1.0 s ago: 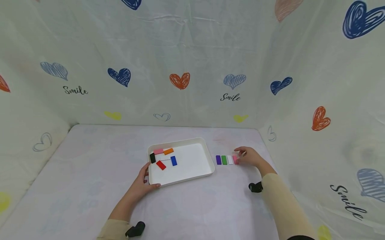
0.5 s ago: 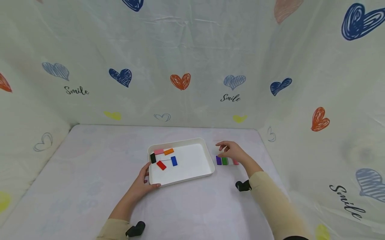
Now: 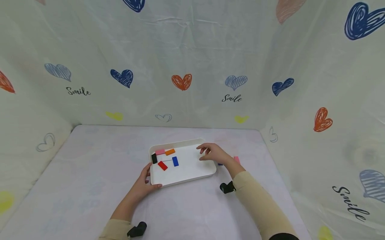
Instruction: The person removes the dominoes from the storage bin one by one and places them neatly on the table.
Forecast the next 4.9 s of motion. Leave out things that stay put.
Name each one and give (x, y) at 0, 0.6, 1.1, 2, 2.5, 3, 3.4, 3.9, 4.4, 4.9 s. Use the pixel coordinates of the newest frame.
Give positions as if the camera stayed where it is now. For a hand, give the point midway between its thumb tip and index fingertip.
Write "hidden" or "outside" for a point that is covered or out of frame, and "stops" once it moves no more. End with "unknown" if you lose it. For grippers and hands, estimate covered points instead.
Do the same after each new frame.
blue domino: (175, 161) (175, 161) (175, 161) (176, 161) (182, 161) (194, 159) (204, 154) (223, 153) (235, 155) (243, 158)
right hand: (196, 155) (179, 158) (172, 161) (171, 164) (178, 164) (191, 161) (202, 156) (221, 154) (232, 157) (241, 160)

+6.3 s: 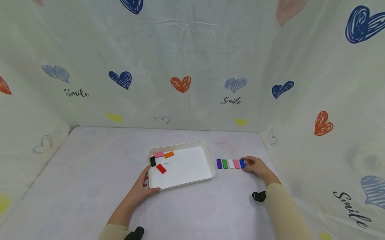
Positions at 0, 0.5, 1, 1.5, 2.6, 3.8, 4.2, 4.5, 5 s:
right hand: (241, 165) (242, 164) (240, 159) (215, 159) (167, 169) (158, 170) stops

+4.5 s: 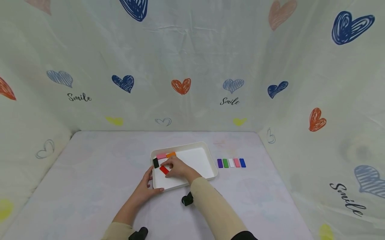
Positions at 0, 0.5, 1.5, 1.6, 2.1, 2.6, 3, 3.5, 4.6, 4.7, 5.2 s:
red domino: (164, 170) (165, 170) (172, 165) (174, 165) (187, 164) (208, 161) (221, 163) (223, 170) (222, 173) stops
right hand: (160, 173) (161, 173) (168, 168) (170, 167) (184, 166) (206, 164) (219, 166) (221, 173) (220, 176) stops

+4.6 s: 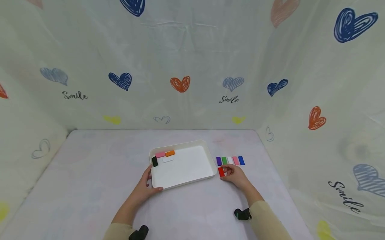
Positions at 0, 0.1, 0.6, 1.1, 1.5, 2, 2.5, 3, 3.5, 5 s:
right hand: (219, 174) (220, 174) (219, 174) (219, 174) (219, 174) (216, 167) (188, 163) (172, 161) (164, 162) (163, 167)

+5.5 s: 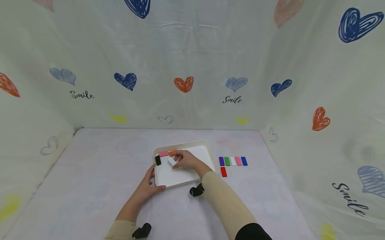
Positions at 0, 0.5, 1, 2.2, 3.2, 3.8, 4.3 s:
white domino: (172, 162) (182, 159) (201, 159) (229, 170) stops
right hand: (169, 164) (179, 161) (198, 160) (228, 171) stops

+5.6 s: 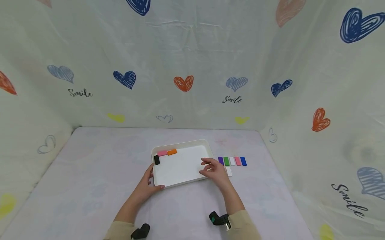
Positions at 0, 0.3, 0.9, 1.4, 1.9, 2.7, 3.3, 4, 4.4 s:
pink domino: (162, 153) (162, 153) (162, 153) (162, 153) (161, 154) (163, 158) (163, 158) (166, 162) (172, 161)
right hand: (199, 167) (185, 165) (168, 160) (163, 156) (157, 158) (159, 160) (158, 159) (162, 162) (168, 162)

